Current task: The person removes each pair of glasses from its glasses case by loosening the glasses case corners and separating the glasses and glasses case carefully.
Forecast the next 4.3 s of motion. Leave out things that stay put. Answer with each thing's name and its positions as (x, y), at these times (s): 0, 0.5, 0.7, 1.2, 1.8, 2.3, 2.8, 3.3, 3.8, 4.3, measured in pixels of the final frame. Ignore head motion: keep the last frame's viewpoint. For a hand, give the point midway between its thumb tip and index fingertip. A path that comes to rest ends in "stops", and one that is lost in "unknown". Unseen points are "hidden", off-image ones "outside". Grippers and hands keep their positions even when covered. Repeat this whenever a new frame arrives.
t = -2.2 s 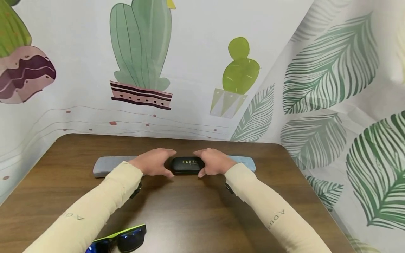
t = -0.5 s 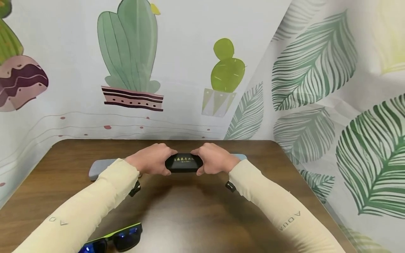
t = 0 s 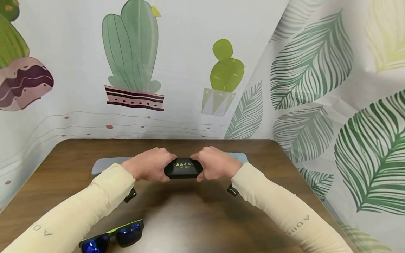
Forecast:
black glasses case with gold lettering: (184, 168) (182, 179) (182, 183) (183, 188) (183, 188) (183, 187) (183, 187) (183, 185) stops
left hand: (172, 174) (171, 184) (170, 188) (170, 192) (169, 192) (169, 193) (171, 190) (172, 188) (170, 191) (170, 191)
right hand: (196, 173) (195, 183) (194, 187) (194, 192) (194, 192) (197, 191) (195, 184) (191, 173) (185, 187) (186, 187)

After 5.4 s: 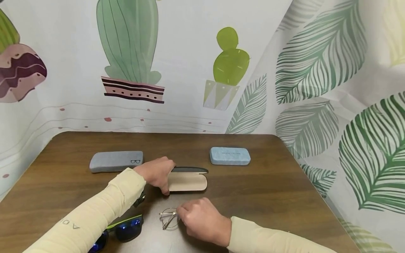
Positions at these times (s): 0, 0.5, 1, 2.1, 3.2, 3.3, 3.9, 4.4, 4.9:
black glasses case with gold lettering: (184, 180) (183, 180) (183, 180) (182, 167) (179, 158) stops
left hand: (170, 187) (170, 186) (170, 186) (169, 172) (170, 162) (170, 161) (170, 162) (178, 156) (205, 156)
right hand: (188, 216) (187, 178) (191, 175) (189, 169) (185, 158) (185, 158) (185, 158) (186, 157) (207, 152)

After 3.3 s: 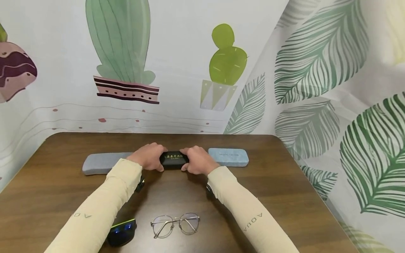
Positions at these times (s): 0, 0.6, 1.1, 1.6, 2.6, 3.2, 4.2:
light blue glasses case: (228, 157) (228, 157) (228, 157) (228, 157) (227, 156) (227, 153) (230, 170)
left hand: (165, 163) (165, 164) (174, 157) (202, 158) (218, 156) (217, 155) (217, 173)
right hand: (181, 160) (181, 159) (182, 159) (204, 154) (236, 156) (237, 153) (240, 170)

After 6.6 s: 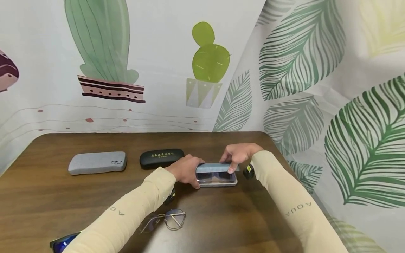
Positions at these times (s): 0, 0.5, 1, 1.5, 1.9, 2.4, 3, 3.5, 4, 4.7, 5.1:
blue rectangular-frame sunglasses: (215, 178) (215, 178) (215, 178) (214, 177) (218, 175) (216, 201) (213, 208) stops
right hand: (226, 171) (226, 165) (220, 178) (219, 179) (222, 177) (223, 199) (217, 203) (230, 160) (230, 168) (230, 174) (230, 177)

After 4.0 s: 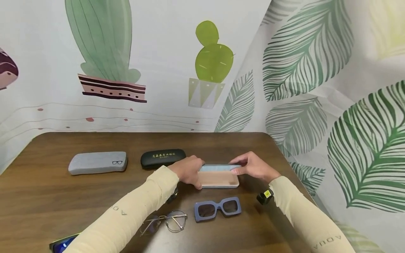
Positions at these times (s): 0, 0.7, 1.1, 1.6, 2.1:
light blue glasses case: (218, 176) (219, 177) (219, 176) (221, 175) (221, 157)
left hand: (203, 179) (203, 181) (204, 181) (203, 181) (207, 161)
right hand: (232, 169) (232, 175) (232, 179) (233, 174) (233, 159)

